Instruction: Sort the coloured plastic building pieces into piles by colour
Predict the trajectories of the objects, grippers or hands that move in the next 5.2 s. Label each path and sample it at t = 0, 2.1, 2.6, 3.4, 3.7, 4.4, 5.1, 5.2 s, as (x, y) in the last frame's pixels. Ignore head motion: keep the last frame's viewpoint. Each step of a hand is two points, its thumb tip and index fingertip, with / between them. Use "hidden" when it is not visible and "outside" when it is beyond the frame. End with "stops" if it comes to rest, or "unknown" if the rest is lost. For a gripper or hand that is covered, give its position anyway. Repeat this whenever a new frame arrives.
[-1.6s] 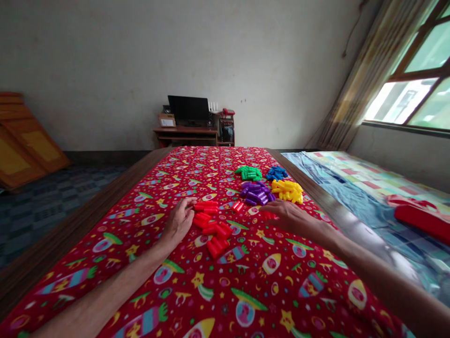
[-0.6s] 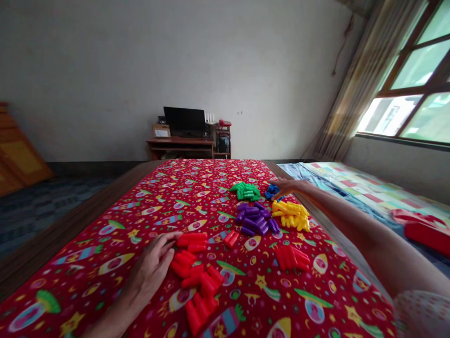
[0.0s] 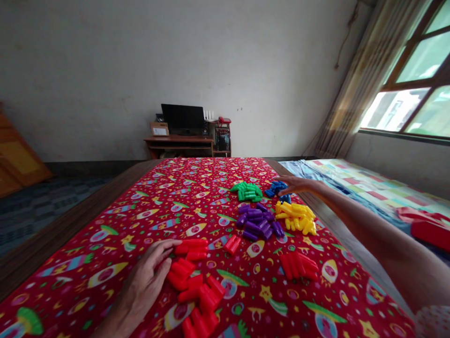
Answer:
long red building piece: (192, 249) (192, 249) (192, 249) (192, 249) (192, 249) (192, 249) (240, 272) (245, 271)
left hand: (171, 256)/(176, 246) (170, 256)/(179, 250) (171, 256)/(180, 250) (173, 257)/(182, 238) (172, 258)/(186, 243) (180, 258)/(191, 243) (202, 272)/(204, 265) (202, 272)/(203, 266)
right hand: (278, 196)/(271, 180) (274, 183)/(274, 184) (274, 181)/(273, 185) (230, 257)/(224, 255) (238, 249)/(236, 247) unknown

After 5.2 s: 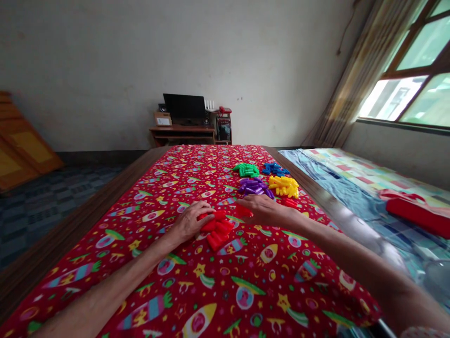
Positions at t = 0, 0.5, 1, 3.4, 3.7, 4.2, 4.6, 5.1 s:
long red building piece: (243, 211) (289, 204) hidden hidden hidden hidden hidden hidden
red building piece: (224, 228) (224, 228) (224, 228) (224, 228) (224, 228) (224, 228) (225, 227) (250, 226)
left hand: (214, 215)/(214, 215) (213, 214)/(212, 215) (212, 216)/(214, 217) (211, 222)/(215, 209) (228, 226)/(228, 206) (223, 236)/(231, 224) (221, 228)/(221, 229) (228, 237)/(231, 230)
right hand: (243, 218)/(237, 207) (292, 210)/(286, 201) unknown

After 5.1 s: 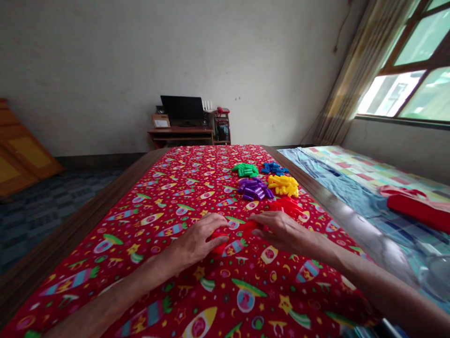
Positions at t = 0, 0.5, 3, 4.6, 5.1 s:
red building piece: (250, 227) (296, 224) hidden hidden hidden
wide red building piece: (219, 246) (220, 236) (295, 226) (295, 226) (291, 227)
pile of blue building pieces: (274, 169) (274, 169) (274, 169) (269, 165) (246, 162)
pile of green building pieces: (246, 170) (246, 170) (246, 170) (246, 170) (234, 166)
pile of yellow building pieces: (283, 185) (283, 185) (283, 185) (283, 185) (264, 185)
pile of red building pieces: (285, 207) (285, 207) (285, 207) (285, 207) (277, 213)
left hand: (228, 239)/(231, 232) (221, 245)/(229, 227) (121, 205)/(123, 204) unknown
right hand: (257, 234)/(251, 229) (291, 208)/(291, 215) (321, 171)/(312, 179) (274, 154)/(268, 161) (245, 153)/(239, 160)

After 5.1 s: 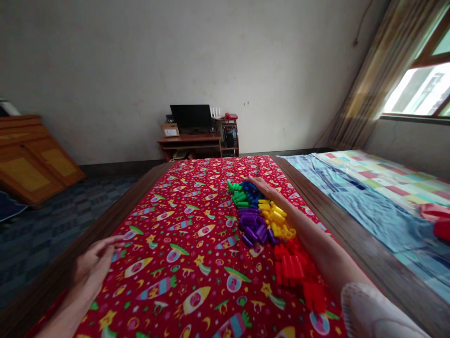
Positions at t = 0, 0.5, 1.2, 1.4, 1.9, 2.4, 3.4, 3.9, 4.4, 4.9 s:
pile of blue building pieces: (252, 192) (200, 222) (200, 222) (189, 219) hidden hidden hidden hidden hidden hidden
pile of green building pieces: (238, 194) (228, 200) (228, 200) (228, 200) (228, 200) (209, 207) (173, 211) (175, 209) (168, 232) hidden
pile of yellow building pieces: (275, 219) (269, 229) (250, 233) (246, 205) hidden hidden hidden hidden hidden hidden
pile of purple building pieces: (254, 226) (246, 235) (228, 244) (213, 217) (199, 206) (197, 204) hidden hidden hidden hidden
pile of red building pieces: (293, 264) (294, 273) (290, 251) (244, 237) (199, 233) (198, 237) hidden hidden hidden hidden
heap of mixed-colour building pieces: hidden hidden hidden hidden (220, 212) (210, 220) (187, 225) (181, 233) (177, 243) (163, 255)
right hand: (252, 175)/(245, 182) (266, 183)/(257, 188) (267, 191)/(252, 198) (279, 202)/(266, 202) (258, 176)/(252, 184) (208, 194)/(206, 204) (194, 217)/(190, 207) (191, 194)/(192, 202) (181, 194)/(181, 200) (215, 270)/(204, 229)

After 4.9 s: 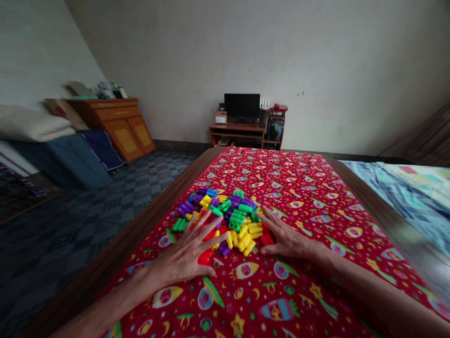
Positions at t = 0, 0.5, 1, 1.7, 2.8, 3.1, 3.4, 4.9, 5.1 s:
heap of mixed-colour building pieces: (221, 222) (216, 224) (215, 228) (209, 220) (217, 218) (217, 209) (222, 216) (249, 227) (254, 232)
left hand: (215, 262)/(226, 231) (186, 207)/(193, 192) (199, 213)/(206, 196) (212, 202)/(215, 187) (199, 244)/(197, 216) (213, 209)/(217, 196) (221, 202)/(223, 187) (277, 181)/(279, 183) (298, 198)/(302, 197)
right hand: (260, 250)/(254, 211) (236, 231)/(231, 205) (244, 210)/(235, 200) (222, 276)/(212, 241) (246, 256)/(238, 221) (235, 228)/(223, 213) (258, 218)/(249, 205) unknown

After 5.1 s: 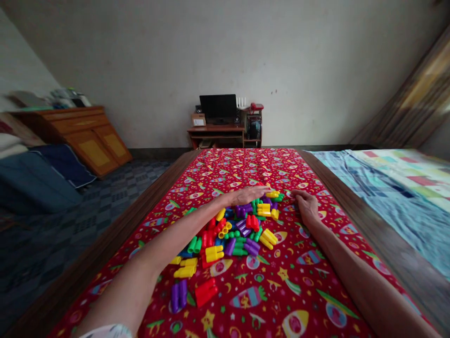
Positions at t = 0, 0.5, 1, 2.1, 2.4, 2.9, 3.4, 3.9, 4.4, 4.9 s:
heap of mixed-colour building pieces: (229, 231) (225, 232) (253, 227) (256, 220) (246, 218) (246, 222) (242, 229) (242, 232) stops
small red building piece: hidden hidden hidden hidden hidden hidden hidden hidden (244, 195) (280, 182)
left hand: (265, 193)/(271, 192) (178, 289)/(170, 235) (240, 244)/(233, 203) (281, 294)/(297, 273) (276, 272)/(289, 269) (222, 200)/(233, 195) (212, 196)/(222, 193) (220, 200)/(227, 197) stops
right hand: (295, 195)/(290, 193) (295, 197)/(289, 194) (293, 198)/(288, 195) (281, 194)/(276, 190) (268, 206)/(259, 200) (280, 193)/(273, 190) (265, 179)/(258, 181) (257, 189)/(251, 189) (247, 199)/(245, 197) (284, 180)/(288, 190)

